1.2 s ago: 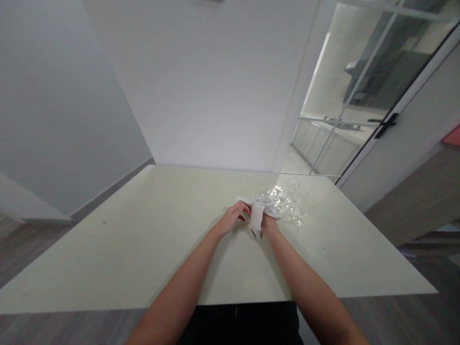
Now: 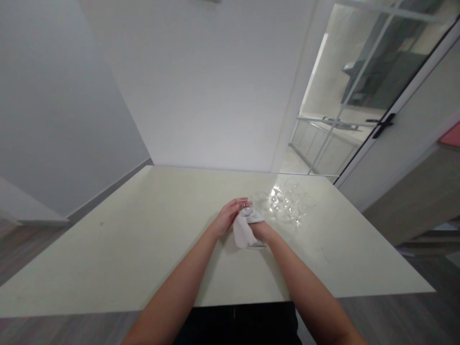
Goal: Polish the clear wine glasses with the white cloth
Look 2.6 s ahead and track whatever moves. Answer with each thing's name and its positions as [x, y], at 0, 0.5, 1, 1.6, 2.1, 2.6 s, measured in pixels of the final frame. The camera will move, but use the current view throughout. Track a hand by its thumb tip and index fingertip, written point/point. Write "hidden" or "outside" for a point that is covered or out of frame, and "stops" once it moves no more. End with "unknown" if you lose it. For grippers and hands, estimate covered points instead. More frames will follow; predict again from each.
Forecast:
white cloth: [245, 229] [241, 232] [243, 232] [249, 212] [248, 223] [249, 227]
clear wine glass: [244, 210] [241, 209] [240, 209] [223, 197] [238, 205] [241, 208]
left hand: [242, 207]/[246, 201] [242, 207]/[243, 203] [245, 209]/[244, 202] [211, 189]/[219, 190] [239, 204]/[239, 191] [245, 212]/[244, 195]
right hand: [238, 221]/[235, 216] [235, 222]/[232, 216] [236, 219]/[232, 216] [254, 205]/[252, 202] [250, 207]/[248, 207] [251, 213]/[248, 210]

